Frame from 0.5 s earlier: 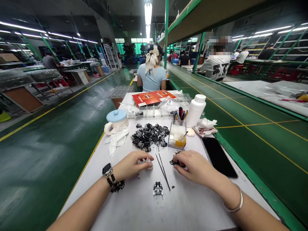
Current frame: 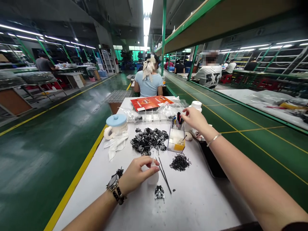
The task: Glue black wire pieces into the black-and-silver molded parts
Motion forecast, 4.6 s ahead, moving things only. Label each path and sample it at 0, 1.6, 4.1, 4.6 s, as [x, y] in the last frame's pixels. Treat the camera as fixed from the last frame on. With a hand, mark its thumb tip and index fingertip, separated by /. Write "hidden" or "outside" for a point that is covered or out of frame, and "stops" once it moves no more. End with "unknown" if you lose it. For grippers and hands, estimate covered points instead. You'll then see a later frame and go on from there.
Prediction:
small white glue bottle: [154, 166] hidden outside outside
red utility knife: [180, 119] hidden hidden outside

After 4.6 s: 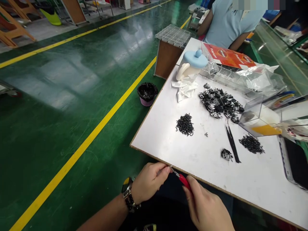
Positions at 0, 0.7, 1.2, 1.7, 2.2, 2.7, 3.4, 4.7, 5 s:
small white glue bottle: [161, 171] [161, 172] [161, 171] [160, 169] [159, 168] [160, 167] [160, 167] [208, 216] [218, 213]
red utility knife: [184, 182] [183, 180] [182, 180] [180, 179] [179, 179] [180, 179] [179, 179] [249, 197] [233, 170]
left hand: [169, 168]/[167, 182] [169, 168]/[167, 181] [169, 167]/[167, 181] [168, 167]/[164, 180] [168, 167]/[169, 175] [169, 167]/[170, 176] [169, 167]/[169, 176] [228, 228]/[228, 230] [237, 221]/[236, 228]
right hand: [186, 189]/[185, 179] [187, 189]/[186, 179] [187, 186]/[186, 191] [185, 182]/[183, 188] [186, 182]/[182, 183] [185, 183]/[181, 183] [186, 184]/[180, 183] [247, 203]/[245, 198] [236, 178]/[237, 174]

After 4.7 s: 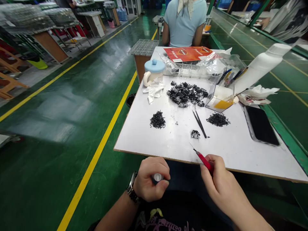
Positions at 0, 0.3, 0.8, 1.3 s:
small white glue bottle: [157, 178] [161, 173] [155, 165] [145, 158]
red utility knife: [205, 161] [192, 145] [179, 141] [203, 151]
left hand: [170, 182]/[171, 183] [174, 175]/[174, 180] [166, 163]/[167, 169] [154, 155]/[158, 159]
right hand: [202, 166]/[203, 163] [195, 150]/[196, 147] [185, 148]/[185, 150] [205, 153]/[200, 157]

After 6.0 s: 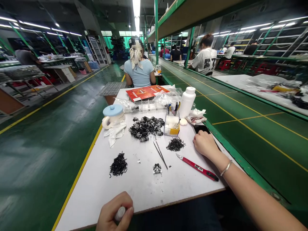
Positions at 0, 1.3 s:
right hand: [192, 140]/[196, 139] [172, 168]/[172, 170]

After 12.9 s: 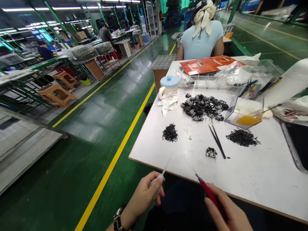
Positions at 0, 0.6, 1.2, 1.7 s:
small white glue bottle: [157, 184] [156, 191] [153, 194] [153, 193]
red utility knife: [208, 192] [191, 195] [188, 193] [187, 191]
left hand: [162, 176]/[163, 183] [159, 188]/[161, 189] [157, 191]/[159, 192] [157, 190]/[159, 191]
right hand: [208, 201]/[203, 185] [188, 200]/[182, 188] [183, 200]/[180, 187] [184, 199]/[180, 186]

